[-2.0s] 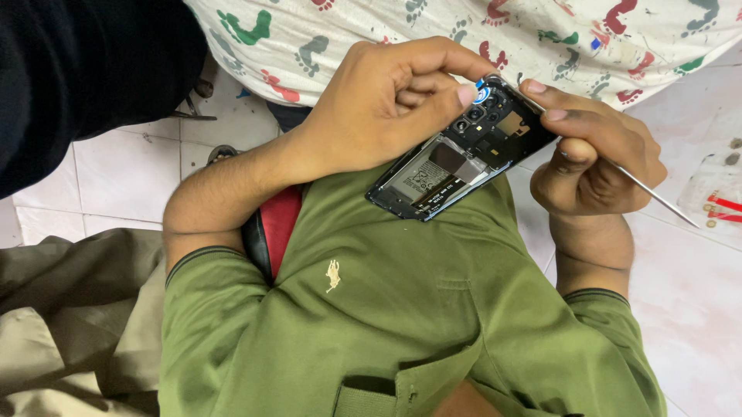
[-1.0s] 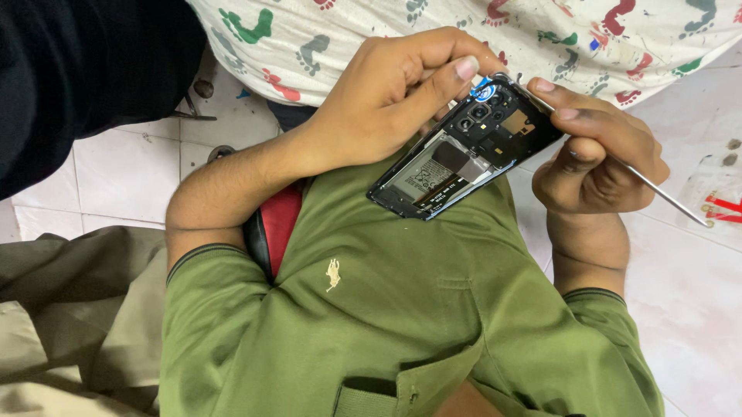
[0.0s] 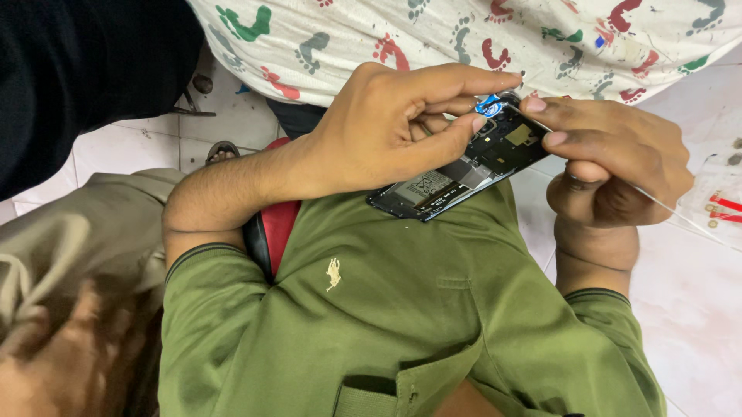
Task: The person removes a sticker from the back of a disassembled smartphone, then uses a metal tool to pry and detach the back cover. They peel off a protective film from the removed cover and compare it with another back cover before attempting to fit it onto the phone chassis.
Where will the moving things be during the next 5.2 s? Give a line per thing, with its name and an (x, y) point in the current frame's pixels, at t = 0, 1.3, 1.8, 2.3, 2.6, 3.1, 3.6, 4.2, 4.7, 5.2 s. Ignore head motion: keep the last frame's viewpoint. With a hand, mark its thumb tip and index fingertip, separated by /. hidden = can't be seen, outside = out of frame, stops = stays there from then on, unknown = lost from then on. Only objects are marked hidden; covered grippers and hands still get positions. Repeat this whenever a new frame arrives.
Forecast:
opened smartphone chassis: (466, 159) (502, 169) (504, 165) (509, 168) (511, 170) (502, 169) (496, 169) (495, 169) (493, 162) (489, 152)
thin metal pry tool: (620, 177) (654, 193) (604, 189) (592, 192) (580, 191) (573, 191) (575, 192) (577, 188) (588, 181) (589, 164)
left hand: (471, 124)/(503, 77) (518, 126)/(559, 89) (505, 128)/(545, 86) (529, 130)/(551, 93) (532, 139)/(551, 98) (531, 136)/(546, 97) (525, 136)/(541, 98) (523, 138)/(537, 95) (516, 121)/(532, 96) (508, 91)/(547, 93)
right hand: (573, 159)/(563, 134) (604, 172)/(586, 145) (554, 154)/(575, 150) (544, 141)/(572, 151) (538, 147)/(562, 161) (535, 139)/(564, 158) (538, 139)/(559, 155) (536, 146)/(567, 158) (555, 141)/(584, 149) (536, 132)/(568, 135)

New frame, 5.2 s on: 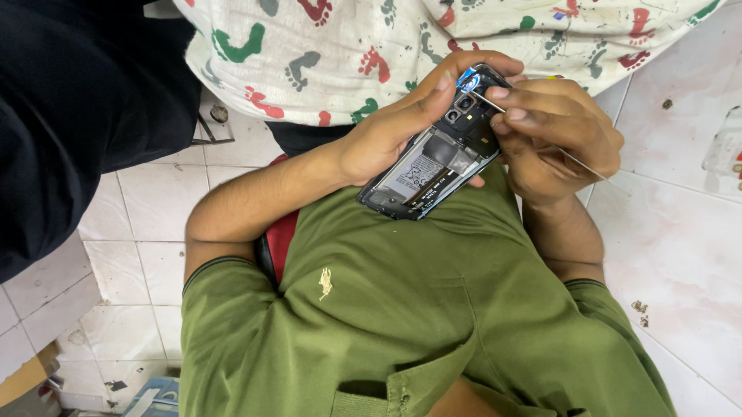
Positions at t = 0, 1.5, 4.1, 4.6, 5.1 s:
opened smartphone chassis: (441, 145) (397, 101) (395, 107) (365, 131) (335, 186)
thin metal pry tool: (551, 141) hidden outside stops
black phone back cover: hidden hidden hidden (410, 52) (392, 148)
blue protective film: hidden hidden hidden (410, 52) (392, 148)
left hand: (439, 82)/(496, 74) (353, 21)/outside (411, 41)/outside (385, 120)/outside (339, 176)/(441, 87)
right hand: (491, 115)/(523, 114) (474, 41)/(483, 40) unknown

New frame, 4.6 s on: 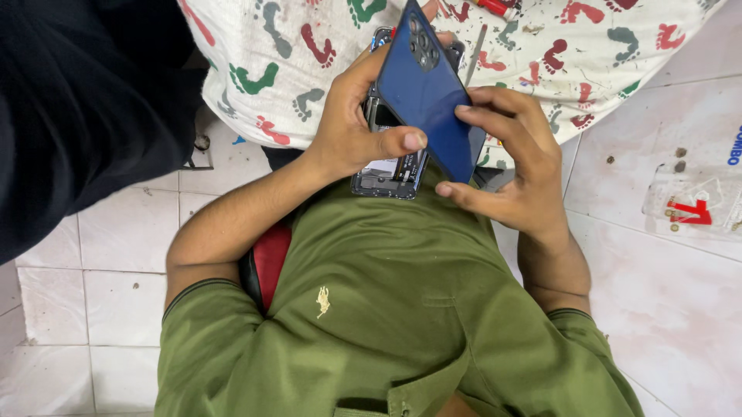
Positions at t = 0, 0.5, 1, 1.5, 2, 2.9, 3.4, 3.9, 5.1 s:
opened smartphone chassis: (392, 156) (364, 203) (362, 202) (373, 197) (376, 191) (375, 197) stops
black phone back cover: (431, 95) (422, 171) (420, 196) (430, 212) (431, 209) (432, 217) stops
blue protective film: (431, 95) (427, 168) (413, 193) (424, 210) (423, 208) (418, 223) (420, 219) (426, 221) (419, 225)
left hand: (415, 147)/(427, 49) (376, 192)/(459, 124) (384, 200)/(449, 142) (409, 218)/(446, 175) (417, 204)/(443, 168) (424, 218)/(454, 179) (423, 216)/(451, 178) (430, 221)/(454, 184) (425, 220)/(454, 186)
right hand: (441, 192)/(466, 116) (456, 132)/(493, 103) (431, 148)/(434, 112) (434, 145)/(452, 132) (428, 150)/(435, 127) (437, 147)/(447, 135) (434, 153)/(446, 135) (442, 155)/(447, 141) (460, 155)/(454, 135)

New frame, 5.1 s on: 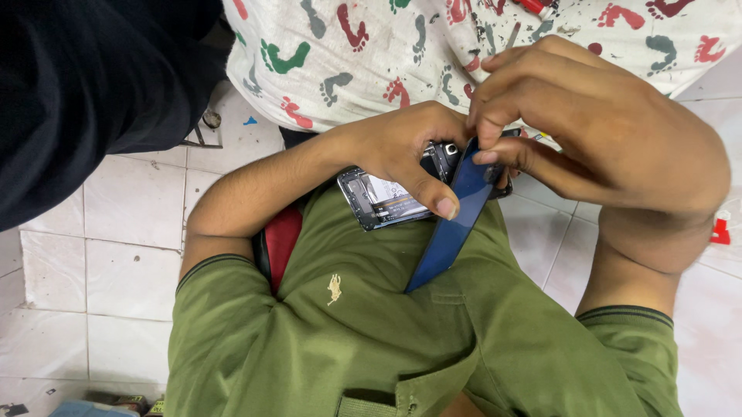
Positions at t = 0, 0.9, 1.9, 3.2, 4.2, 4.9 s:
opened smartphone chassis: (397, 190) (359, 166) (363, 163) (429, 155) (416, 118) (415, 118)
black phone back cover: (458, 214) (404, 85) (422, 112) (597, 139) (517, 160) (529, 152)
blue protective film: (458, 214) (470, 225) (678, 260) stops
left hand: (448, 213)/(476, 182) (331, 79)/(460, 38) (359, 92)/(459, 39) (399, 67)/(478, 68) (366, 48)/(442, 3) (366, 49)/outside
right hand: (492, 149)/(489, 128) (504, 280)/(516, 278) (581, 132)/(625, 96) (633, 211)/(551, 116) (599, 166)/(546, 90) (590, 171)/(525, 103)

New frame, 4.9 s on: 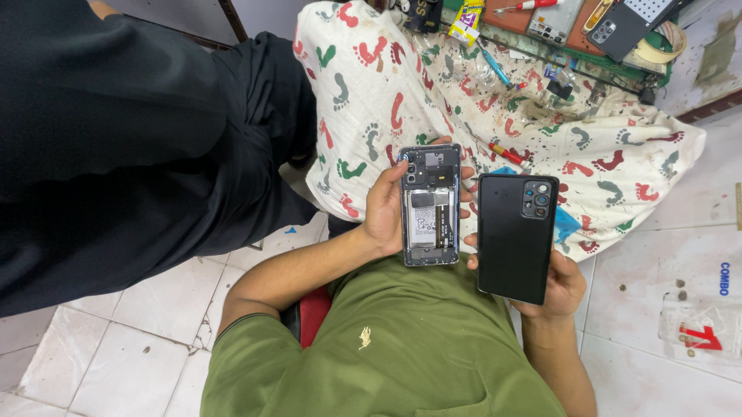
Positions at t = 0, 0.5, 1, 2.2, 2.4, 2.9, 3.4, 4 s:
opened smartphone chassis: (431, 206) (432, 206) (431, 208) (431, 207) (430, 207) (431, 206) (432, 207) (428, 223)
black phone back cover: (516, 239) (519, 245) (517, 248) (513, 249) (512, 248) (511, 247) (510, 246) (381, 212)
left hand: (402, 160)/(449, 140) (404, 163)/(448, 139) (409, 168)/(451, 143) (412, 169)/(461, 166) (413, 171)/(461, 168) (416, 172)/(456, 152) (418, 172)/(465, 171) (416, 186)/(449, 164)
right hand: (562, 251)/(509, 207) (554, 273)/(502, 204) (547, 282)/(502, 207) (540, 281)/(502, 209) (539, 280)/(502, 209) (536, 279)/(504, 207) (535, 279)/(508, 210) (434, 294)/(436, 33)

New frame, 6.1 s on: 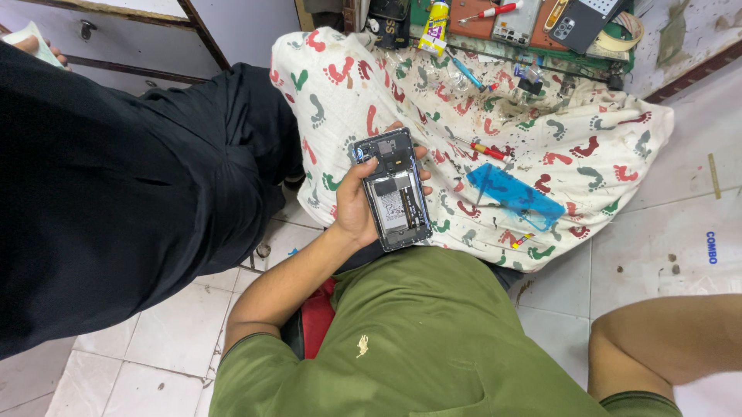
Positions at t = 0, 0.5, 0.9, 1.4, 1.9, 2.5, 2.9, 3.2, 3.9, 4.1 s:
opened smartphone chassis: (392, 190) (385, 191) (384, 190) (420, 161) (399, 160) (402, 167) (398, 166) (398, 169) (398, 163) (399, 162)
black back cover with red tab: hidden hidden hidden (467, 193) (440, 187) (437, 188) (434, 186) stops
left hand: (370, 160)/(399, 124) (363, 163)/(393, 128) (357, 159)/(390, 125) (371, 158)/(423, 118) (371, 172)/(419, 120) (372, 189)/(430, 133) (370, 187)/(432, 133) (371, 187)/(434, 139) (375, 183)/(434, 126) (420, 189)/(435, 127)

